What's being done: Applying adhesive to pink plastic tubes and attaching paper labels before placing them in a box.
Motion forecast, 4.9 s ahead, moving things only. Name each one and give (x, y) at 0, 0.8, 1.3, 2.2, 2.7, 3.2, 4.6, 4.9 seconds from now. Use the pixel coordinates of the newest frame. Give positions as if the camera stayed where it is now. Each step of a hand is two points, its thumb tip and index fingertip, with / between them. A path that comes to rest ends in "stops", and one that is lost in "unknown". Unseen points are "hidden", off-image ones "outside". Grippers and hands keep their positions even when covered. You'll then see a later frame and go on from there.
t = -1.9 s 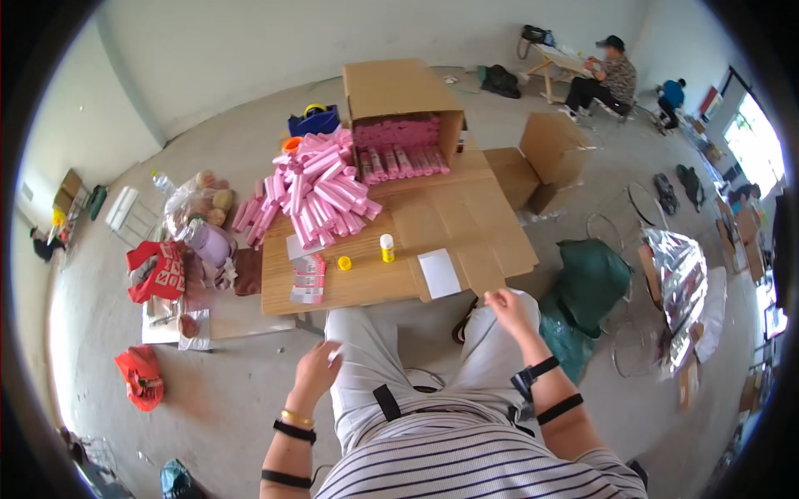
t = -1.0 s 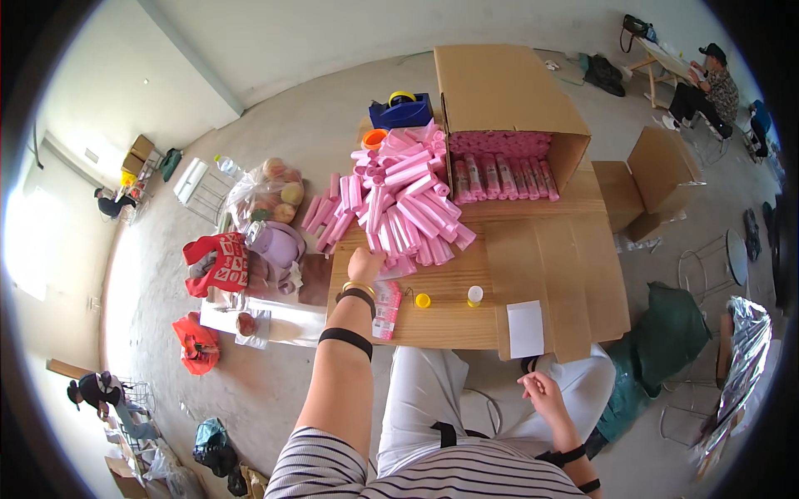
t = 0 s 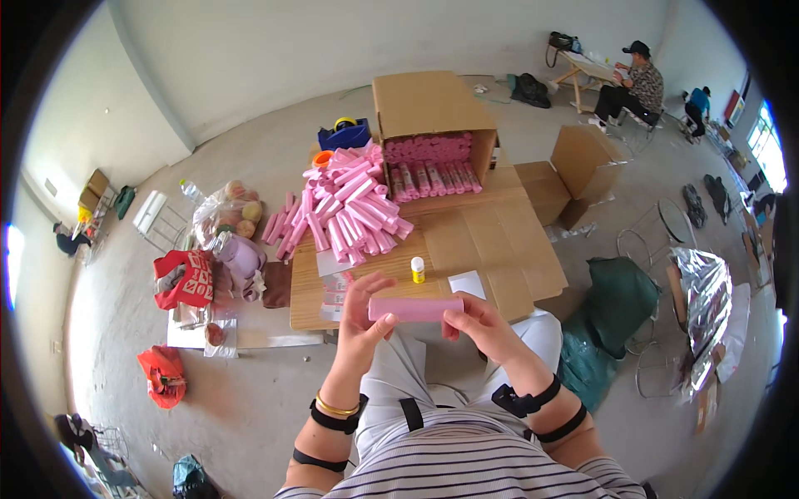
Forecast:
pink plastic tube: (416, 308) (457, 335) (485, 317) (484, 314) (477, 318) (484, 332) (518, 319) (492, 298)
left hand: (394, 310)/(382, 282) (428, 323)/(435, 321) (466, 323)/(466, 304) (458, 315)/(453, 287) (463, 325)/(468, 306) (473, 337)/(469, 326) (451, 319)/(453, 321) (449, 318)/(449, 319)
right hand: (447, 316)/(438, 315) (495, 334)/(483, 321) (505, 329)/(506, 307) (513, 313)/(513, 315) (510, 321)/(505, 313) (511, 336)/(504, 324) (536, 325)/(531, 320) (510, 304)/(504, 298)

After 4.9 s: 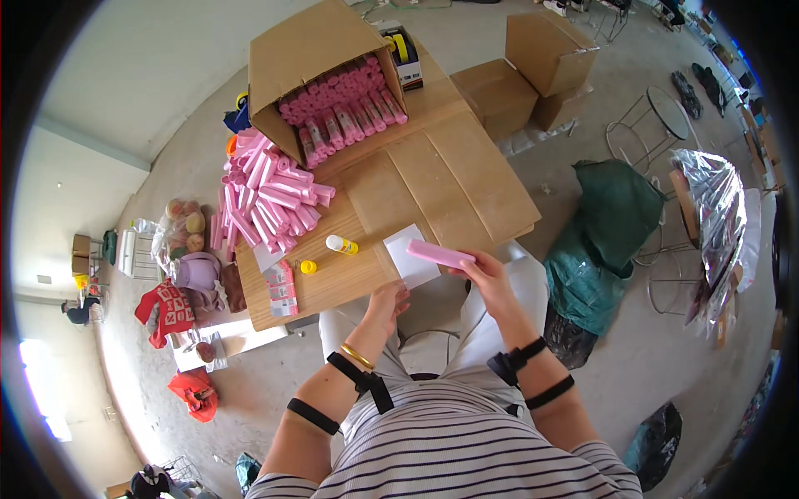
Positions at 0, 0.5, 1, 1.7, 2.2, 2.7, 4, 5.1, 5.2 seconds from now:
pink plastic tube: (441, 254) (413, 261) (410, 266) (423, 259) (409, 271) (386, 300) (373, 345) (357, 372) (357, 371)
paper label: (411, 258) (411, 258) (407, 248) (401, 252) (390, 265) (367, 300) (349, 360) (332, 404) (333, 403)
left hand: (400, 283)/(402, 282) (407, 279)/(408, 279) (406, 276)/(403, 271) (399, 271)/(400, 264) (398, 287)/(396, 271) (383, 328)/(382, 302) (362, 343)/(374, 328) (334, 380)/(337, 368) (334, 378)/(336, 365)
right hand: (463, 260)/(458, 251) (436, 260)/(430, 254) (432, 263)/(426, 257) (448, 263)/(441, 253) (437, 279)/(431, 264) (425, 313)/(418, 290) (401, 355)/(401, 333) (388, 357)/(376, 351) (387, 358)/(375, 353)

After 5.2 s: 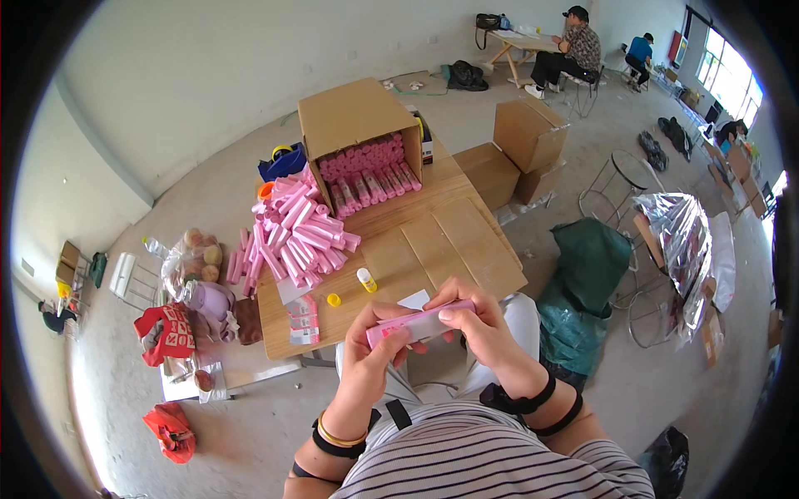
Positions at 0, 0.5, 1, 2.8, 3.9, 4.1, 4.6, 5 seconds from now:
pink plastic tube: (421, 324) (419, 327) (420, 330) (418, 339) (380, 340) (366, 324) (333, 321) (331, 317)
paper label: (418, 326) (416, 330) (420, 332) (416, 341) (380, 340) (366, 324) (333, 322) (331, 318)
left hand: (404, 329)/(405, 320) (395, 324)/(399, 317) (400, 331)/(404, 324) (410, 349)/(405, 337) (360, 338)/(350, 334) (347, 328)/(352, 322) (318, 316)/(347, 310) (313, 312)/(345, 301)
right hand: (444, 312)/(434, 311) (439, 321)/(427, 318) (446, 318)/(431, 319) (442, 346)/(429, 329) (401, 350)/(395, 331) (378, 336)/(387, 324) (376, 297)/(378, 276) (355, 298)/(353, 283)

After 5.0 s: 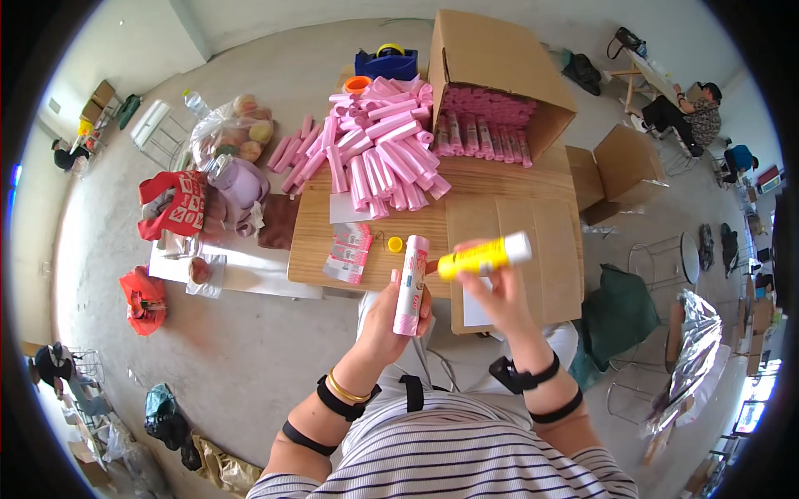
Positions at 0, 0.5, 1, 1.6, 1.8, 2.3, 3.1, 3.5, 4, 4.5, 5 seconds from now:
pink plastic tube: (411, 286) (447, 335) (446, 316) (488, 202) (477, 145) hidden hidden hidden hidden hidden hidden
paper label: (411, 287) (446, 336) (443, 317) (489, 200) (477, 142) hidden hidden hidden hidden hidden hidden
yellow glue stick: (483, 257) (545, 283) (514, 369) (543, 301) (560, 295) (498, 290) (432, 252) stops
pink plastic tube: hidden hidden hidden hidden hidden hidden (354, 179) (358, 188) (474, 311) (533, 348) (545, 340)
left hand: (393, 271)/(434, 271) (425, 311)/(462, 314) (420, 300)/(452, 296) (495, 206)/(487, 203) (499, 171)/(480, 157) (378, 257)/(376, 248) (360, 201)/(347, 199) (358, 198)/(363, 201) (451, 333)/(441, 296) (515, 358)/(514, 337) (547, 347)/(535, 341)
right hand: (452, 277)/(454, 256) (500, 282)/(514, 257) (465, 359)/(477, 335) (510, 315)/(512, 307) (527, 309)/(529, 301) (473, 307)/(477, 298) (434, 268)/(441, 250) (477, 299)/(480, 291) (483, 333)/(493, 302) (560, 360)/(558, 344) (580, 331)/(567, 335)

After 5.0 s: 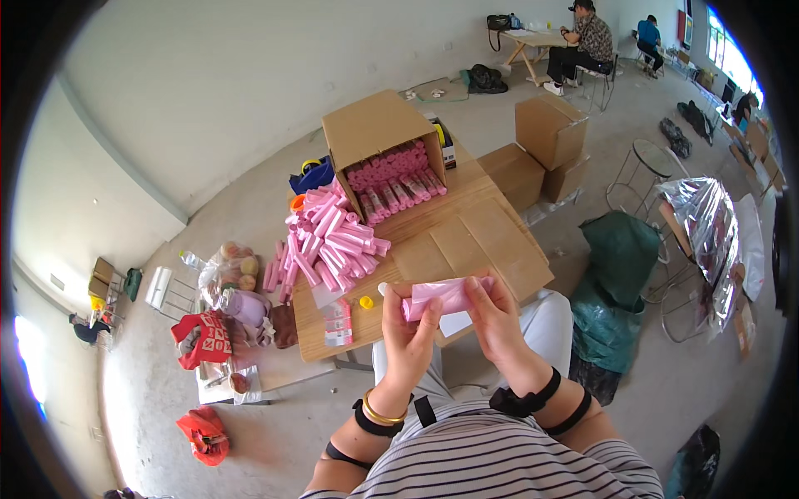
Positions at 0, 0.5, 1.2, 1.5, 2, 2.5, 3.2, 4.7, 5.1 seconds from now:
pink plastic tube: (446, 298) (430, 307) (418, 306) (434, 322) (458, 344) (469, 355) (476, 307) (445, 282) (448, 267)
paper label: (454, 323) (454, 323) (454, 323) (454, 323) (454, 323) (454, 323) (454, 323) (446, 293) (445, 281)
left hand: (436, 299)/(423, 299) (417, 293)/(412, 298) (410, 286)/(416, 292) (449, 309)/(451, 311) (470, 359)/(463, 360) (472, 365)/(471, 372) (441, 336)/(445, 336) (442, 328)/(444, 331) (444, 327)/(446, 330)
right hand: (473, 277)/(470, 287) (461, 283)/(461, 295) (449, 300)/(445, 297) (440, 308)/(440, 284) (460, 322)/(467, 324) (478, 348)/(476, 344) (491, 305)/(487, 307) (461, 276)/(456, 279) (464, 262)/(459, 266)

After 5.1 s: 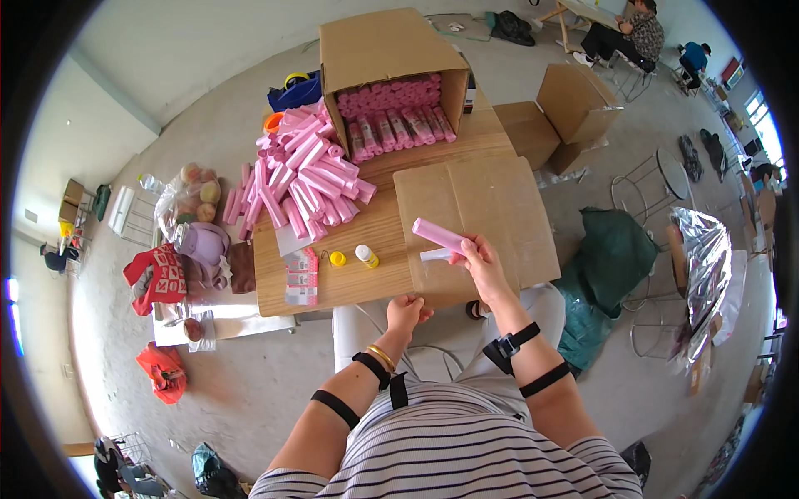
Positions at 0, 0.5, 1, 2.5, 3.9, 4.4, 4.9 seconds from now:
pink plastic tube: (443, 237) (444, 226) (442, 238) (437, 259) (449, 312) (450, 314) (458, 312)
paper label: (437, 254) (435, 251) (435, 255) (439, 237) (448, 278) (447, 285) (445, 292)
left hand: (422, 298)/(424, 301) (428, 304)/(414, 302) (464, 320)/(459, 276) (439, 276)/(458, 260) (448, 330)/(442, 302) (451, 326)/(447, 302) (458, 316)/(457, 297)
right hand: (466, 239)/(456, 238) (462, 227)/(454, 228) (460, 238)/(455, 241) (468, 267)/(461, 254) (479, 331)/(476, 309) (484, 326)/(490, 315) (485, 317)/(480, 298)

